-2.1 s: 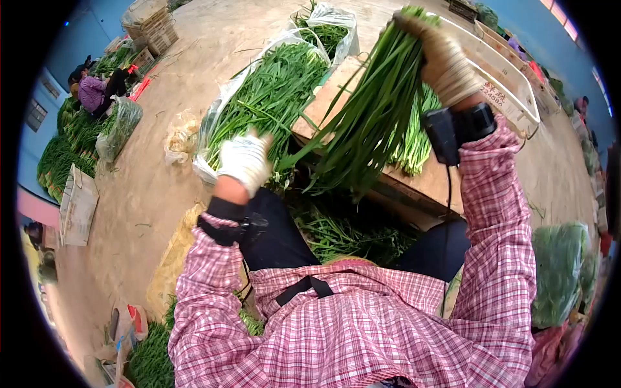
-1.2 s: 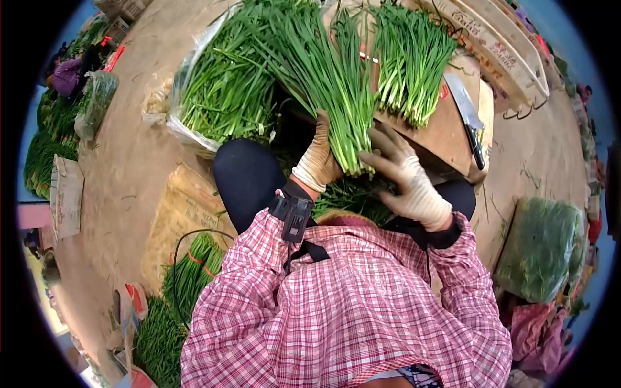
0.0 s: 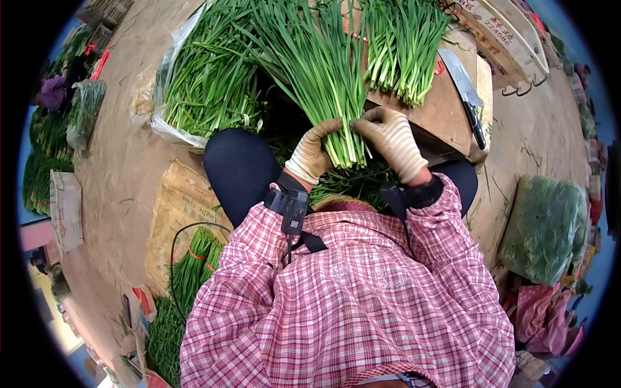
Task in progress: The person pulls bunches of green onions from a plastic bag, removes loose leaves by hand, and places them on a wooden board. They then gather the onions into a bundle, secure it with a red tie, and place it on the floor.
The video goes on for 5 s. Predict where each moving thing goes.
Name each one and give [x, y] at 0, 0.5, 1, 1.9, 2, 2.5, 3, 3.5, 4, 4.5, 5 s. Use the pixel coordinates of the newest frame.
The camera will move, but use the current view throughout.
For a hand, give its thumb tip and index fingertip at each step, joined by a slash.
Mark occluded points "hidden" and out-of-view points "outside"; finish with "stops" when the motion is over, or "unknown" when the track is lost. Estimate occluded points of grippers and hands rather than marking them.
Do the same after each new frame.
bunch of green onions: [325, 82] [320, 74] [318, 76] [305, 66] [305, 64] [183, 15] [353, 62] [348, 83] [347, 82] stops
left hand: [334, 121]/[346, 116] [342, 119]/[352, 115] [339, 118]/[348, 110] [324, 110]/[336, 105] [330, 107]/[336, 103] [210, 53]/[215, 47] [316, 76]/[315, 70] [345, 113]/[366, 108] [349, 125]/[358, 122] [354, 119]/[364, 113] [360, 119]/[358, 106]
right hand: [362, 118]/[365, 120] [381, 130]/[377, 124] [394, 128]/[386, 128] [346, 110]/[348, 101] [348, 111]/[351, 101] [357, 163]/[361, 157] [332, 125]/[325, 111] [363, 133]/[358, 142] [371, 108]/[375, 113] [369, 104]/[374, 109] [379, 121]/[378, 117]

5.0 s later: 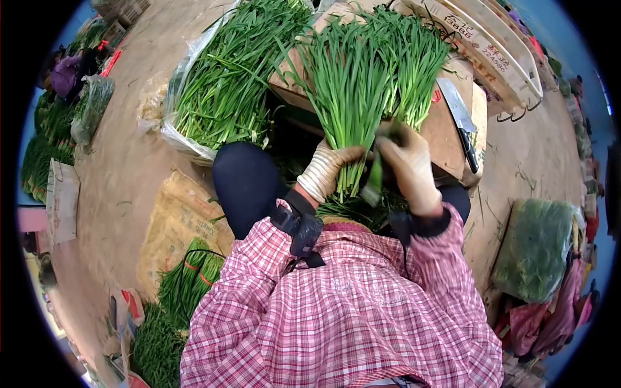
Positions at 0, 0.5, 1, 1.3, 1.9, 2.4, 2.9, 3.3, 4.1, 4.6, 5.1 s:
left hand: [361, 142]/[359, 130] [358, 144]/[358, 134] [356, 144]/[357, 135] [347, 130]/[358, 130] [327, 153]/[312, 127] [336, 150]/[311, 109] [328, 147]/[300, 110] [336, 141]/[316, 118] [333, 135]/[362, 128] [347, 144]/[364, 134] [350, 140]/[360, 134]
right hand: [379, 144]/[378, 140] [390, 194]/[386, 188] [372, 147]/[373, 140] [377, 157]/[372, 156] [335, 162]/[333, 151] [345, 165]/[337, 150] [354, 165]/[340, 153] [347, 149]/[344, 141] [366, 126]/[368, 116] [357, 134]/[366, 133] [344, 120]/[336, 114]

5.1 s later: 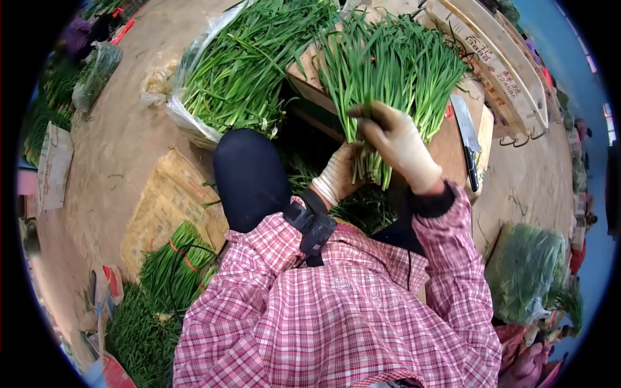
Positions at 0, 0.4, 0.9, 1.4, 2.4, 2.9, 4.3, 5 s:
bunch of green onions: [366, 97] [361, 101] [362, 103] [364, 105] [364, 103] [353, 103] [355, 75] [364, 68]
left hand: [364, 142]/[374, 138] [354, 139]/[374, 137] [378, 141]/[377, 133] [361, 132]/[375, 131] [363, 129]/[378, 126] [353, 156]/[352, 149] [368, 109]/[381, 117] [368, 64]/[379, 67]
right hand: [365, 122]/[357, 114] [366, 103]/[369, 104] [385, 102]/[383, 101] [504, 65]/[487, 57] [405, 202]/[406, 203] [363, 143]/[350, 140] [359, 126]/[365, 116] [369, 152]/[387, 122]

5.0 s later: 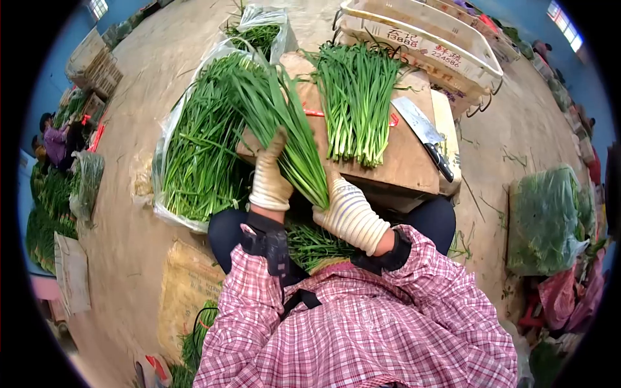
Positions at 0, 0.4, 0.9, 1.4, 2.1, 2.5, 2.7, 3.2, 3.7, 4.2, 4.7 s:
bunch of green onions: [283, 131] [361, 85] [361, 98] [254, 101] stops
bunch of green onions: hidden hidden hidden hidden hidden hidden hidden hidden [189, 181] [170, 179] [176, 182]
large plastic bag of green onions: [202, 141] [202, 141] [202, 141] [202, 141] [220, 149] [220, 160] [220, 143] [208, 157] [200, 156] [193, 158] [205, 158]
left hand: [281, 128]/[297, 121] [350, 76]/[334, 76] [366, 113]/[332, 82] [360, 113]/[347, 99] [158, 197]/[148, 204] [148, 199]/[145, 204] [160, 206]/[151, 205] [140, 223]/[137, 220] [141, 229]/[139, 224] [149, 214]/[135, 208] [182, 214]/[176, 209]
right hand: [318, 201]/[324, 167] [343, 132]/[350, 133] [375, 134]/[376, 133] [371, 131]/[366, 131] [181, 130]/[188, 123] [145, 131]/[144, 127] [161, 178]/[156, 180] [188, 196]/[168, 195] [188, 199]/[177, 202] [171, 186]/[154, 183] [166, 185]/[153, 177]

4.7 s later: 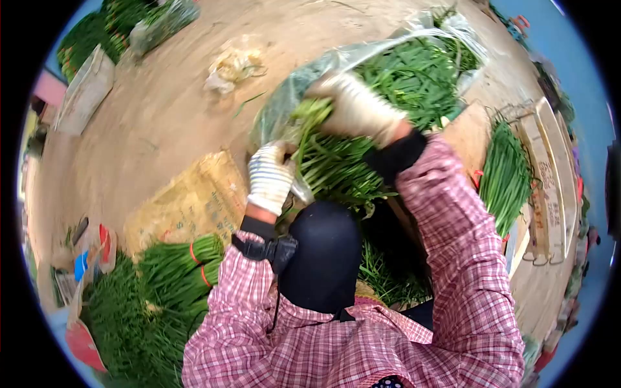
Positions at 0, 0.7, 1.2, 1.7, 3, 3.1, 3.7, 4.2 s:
bunch of green onions: [335, 131] [383, 60] [519, 43] [563, 251] [357, 281] [370, 291] stops
large plastic bag of green onions: [359, 121] [352, 127] [376, 132] stops
left hand: [292, 158]/[288, 146] [331, 181]/[314, 120] [333, 183]/[317, 119] unknown
right hand: [319, 122]/[306, 95] [382, 21]/outside unknown

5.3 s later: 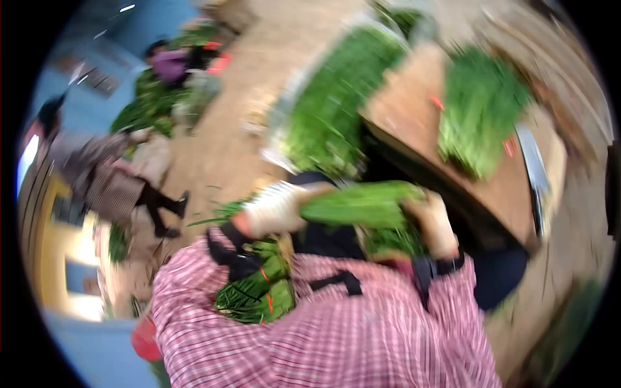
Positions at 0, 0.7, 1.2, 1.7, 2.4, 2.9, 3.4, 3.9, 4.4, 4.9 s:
bunch of green onions: [330, 207] [327, 216] [337, 213] [345, 196] [322, 188] [341, 193] [347, 208] [346, 209] [352, 210] [338, 206]
left hand: [302, 213]/[330, 183] [305, 225]/[336, 194] [309, 228]/[334, 196] [320, 225]/[331, 206] [309, 220]/[319, 196] [328, 225]/[340, 195] [330, 236]/[345, 218] [330, 238]/[338, 221] [336, 242]/[346, 226] [313, 234]/[322, 223]
right hand: [409, 198]/[406, 191] [427, 208]/[423, 192] [428, 213]/[427, 217] [444, 187]/[439, 182] [448, 204]/[452, 199] [412, 201]/[409, 193] [402, 206]/[406, 204] [420, 197]/[421, 192] [393, 199]/[391, 196] [440, 206]/[445, 205]

